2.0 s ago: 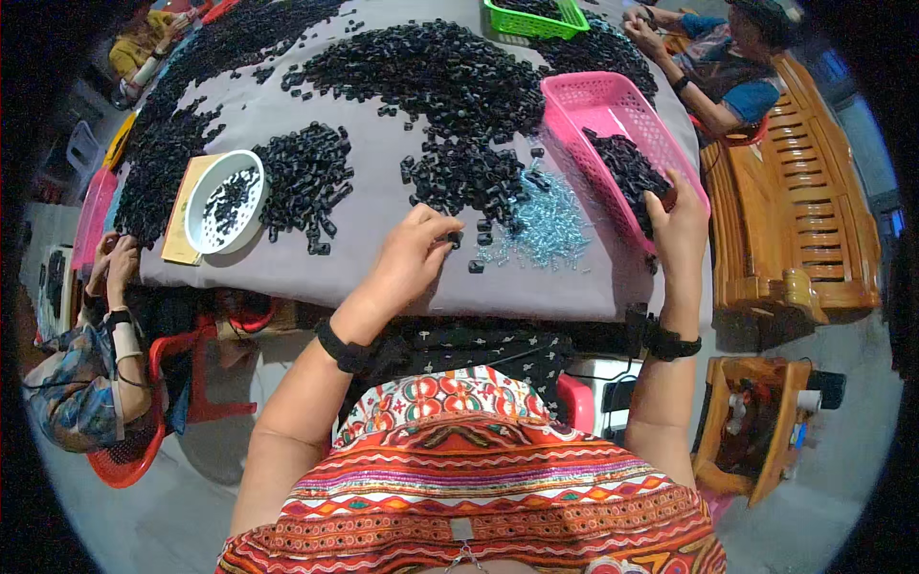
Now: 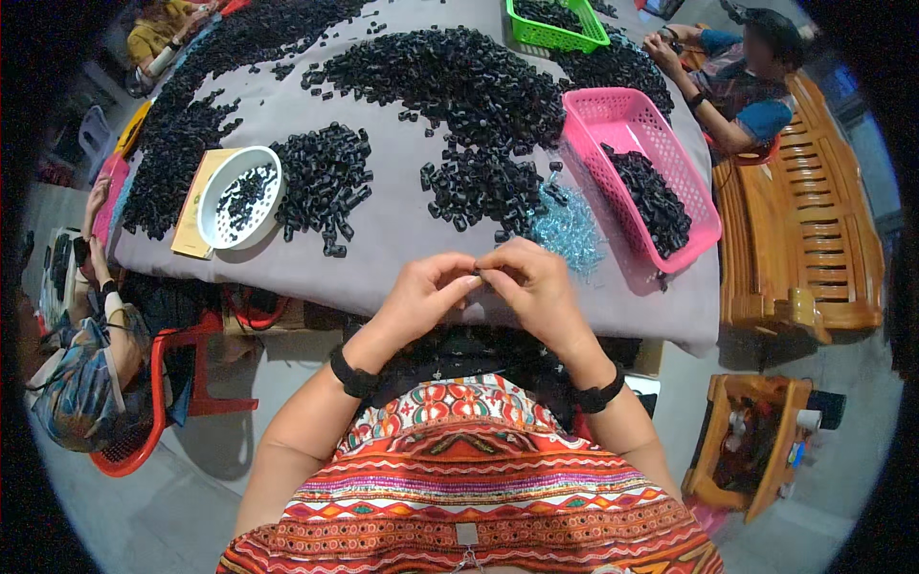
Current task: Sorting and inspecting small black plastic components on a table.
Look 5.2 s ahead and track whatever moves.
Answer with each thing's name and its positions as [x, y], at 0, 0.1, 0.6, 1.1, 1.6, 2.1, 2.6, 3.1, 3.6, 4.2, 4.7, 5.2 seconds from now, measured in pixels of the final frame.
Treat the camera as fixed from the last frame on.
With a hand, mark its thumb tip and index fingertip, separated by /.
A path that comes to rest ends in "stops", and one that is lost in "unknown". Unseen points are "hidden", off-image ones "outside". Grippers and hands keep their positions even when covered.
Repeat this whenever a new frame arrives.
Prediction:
small black plastic socket: [475, 271] [468, 262] [439, 238] [446, 241] [454, 248] [462, 259] [472, 261] [471, 251] [473, 247] [474, 258] [472, 256] [642, 196]
left hand: [474, 278]/[481, 268] [466, 266]/[472, 260] [438, 246]/[444, 241] [443, 248]/[448, 242] [451, 258]/[455, 248] [458, 269]/[461, 260] [471, 268]/[476, 264] [468, 258]/[475, 255] [469, 250]/[482, 260] [474, 262]/[483, 279] [469, 256]/[482, 274] [463, 250]/[475, 249]
right hand: [490, 272]/[485, 263] [483, 271]/[475, 255] [456, 222]/[458, 214] [472, 230]/[472, 219] [477, 248]/[472, 238] [478, 256]/[459, 229] [489, 265]/[456, 239] [481, 272]/[466, 224] [466, 267]/[478, 244] [468, 273]/[486, 259] [469, 269]/[485, 260] [626, 200]/[644, 184]

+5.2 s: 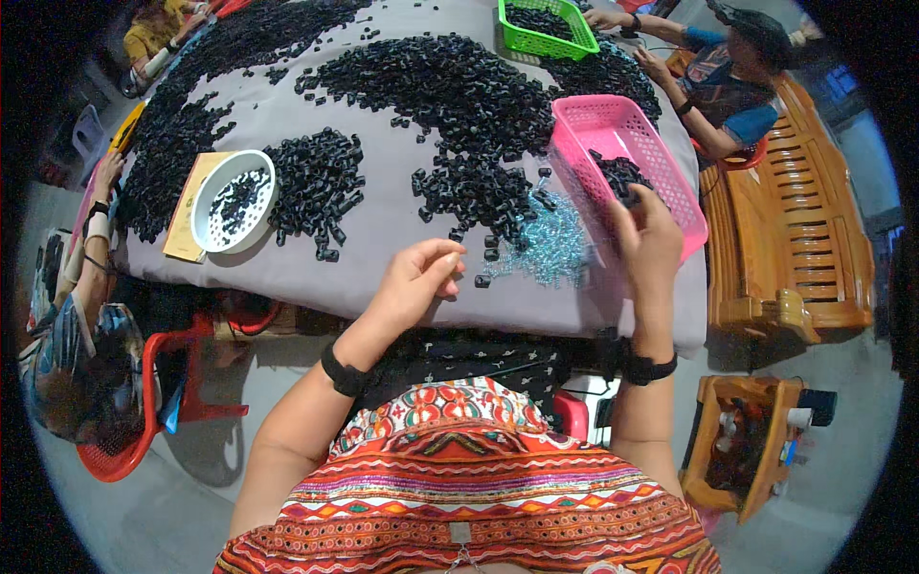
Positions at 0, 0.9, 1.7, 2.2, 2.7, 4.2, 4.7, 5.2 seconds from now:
small black plastic socket: hidden [446, 255] [468, 276] [457, 260] [468, 275] [453, 260] [454, 263] [439, 250]
left hand: [453, 255]/[465, 254] [449, 261]/[443, 255] [465, 283]/[469, 271] [460, 273]/[465, 260] [466, 283]/[469, 269] [454, 267]/[458, 264] [453, 270]/[455, 264] [437, 257]/[440, 252]
right hand: [613, 205]/[631, 189] [522, 283]/[525, 273] [502, 280]/[507, 273] [488, 277]/[492, 272] [480, 274]/[484, 269] [480, 252]/[476, 247] [491, 234]/[491, 226] [465, 254]/[463, 248]

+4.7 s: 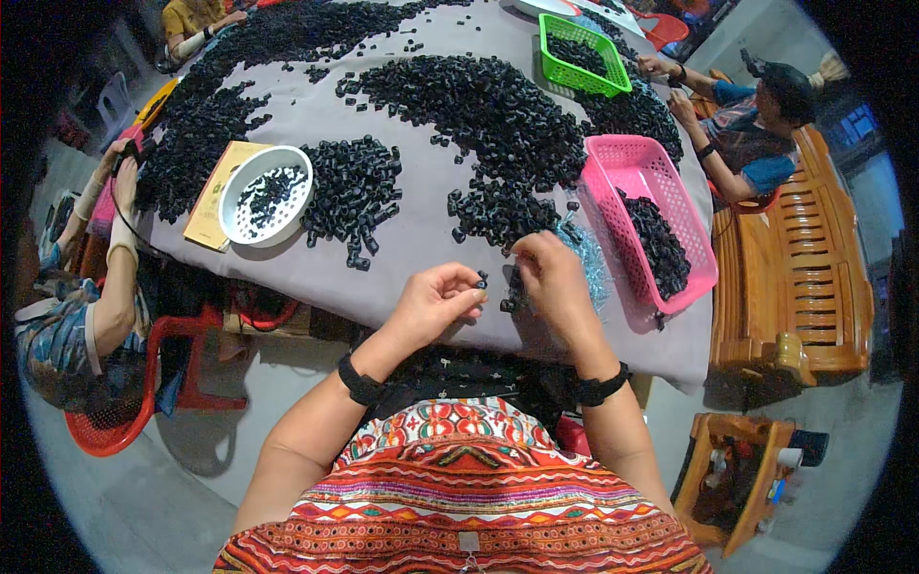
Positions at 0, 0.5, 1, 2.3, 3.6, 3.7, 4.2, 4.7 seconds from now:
small black plastic socket: [480, 284] [467, 270] [481, 282] [492, 270] [530, 259] hidden hidden hidden
left hand: [478, 291]/[480, 285] [465, 277]/[467, 272] [478, 291]/[481, 284] [491, 276]/[498, 286] [479, 262]/[494, 282] [470, 258]/[486, 276] [474, 261]/[485, 268] [442, 312]/[458, 220]
right hand: [518, 260]/[518, 253] [490, 277]/[489, 271] [492, 279]/[483, 268] [486, 288]/[502, 277] [528, 265]/[545, 245] [597, 242]/[615, 223] [721, 402]/[719, 371] outside

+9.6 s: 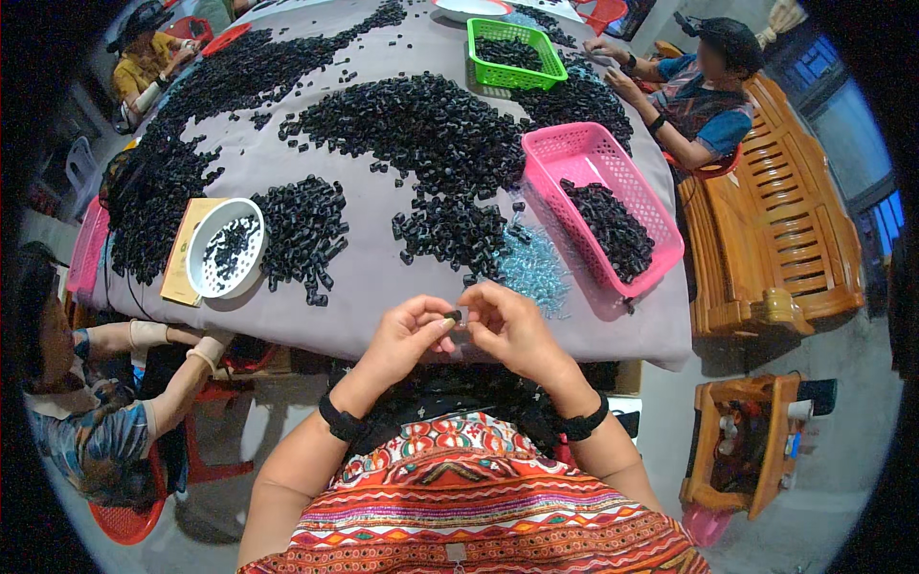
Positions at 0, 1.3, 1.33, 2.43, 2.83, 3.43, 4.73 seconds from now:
small black plastic socket: [454, 316] [457, 331] [457, 330] [437, 305] [443, 307] [448, 313] [453, 302]
left hand: [449, 322]/[454, 313] [453, 340]/[453, 327] [454, 340]/[454, 326] [437, 313]/[440, 309] [442, 315]/[445, 307] [448, 321]/[447, 316] [451, 305]/[463, 322]
right hand: [473, 322]/[465, 302] [474, 332]/[460, 302] [474, 332]/[461, 302] [455, 266]/[454, 262] [460, 304]/[447, 292] [463, 310]/[440, 282] [444, 317]/[464, 306]

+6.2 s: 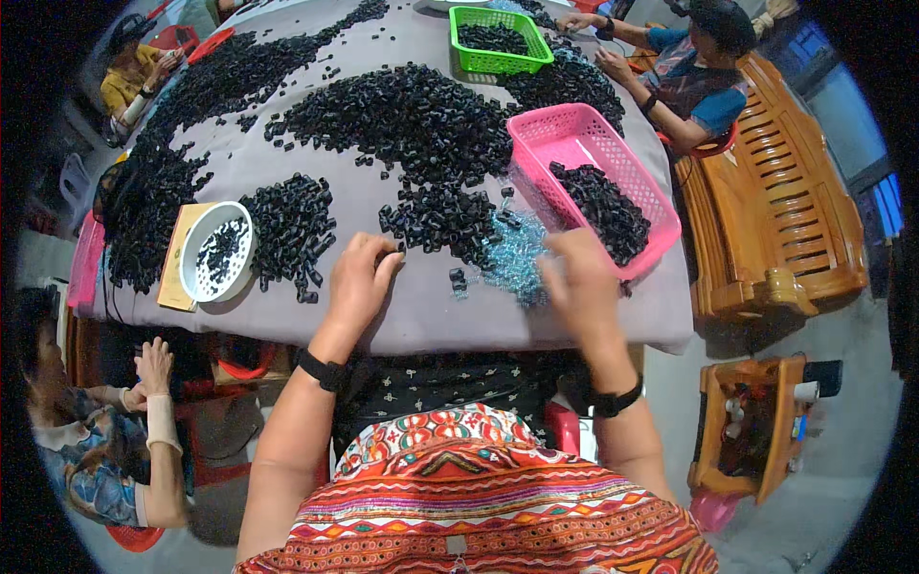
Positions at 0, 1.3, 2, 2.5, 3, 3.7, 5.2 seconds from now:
small black plastic socket: [399, 248] [450, 303] [446, 302] [447, 302] [449, 300] [452, 307] [403, 280]
left hand: [394, 257]/[389, 247] [449, 310]/[453, 301] [448, 310]/[451, 302] [447, 309]/[449, 301] [448, 308]/[449, 301] [448, 316]/[454, 305] [404, 288]/[408, 280]
right hand: [542, 262]/[550, 242] [471, 296]/[469, 291] [479, 301]/[483, 291] [481, 292]/[482, 285] [466, 298]/[468, 288] [456, 311]/[461, 297] [433, 244]/[431, 241]

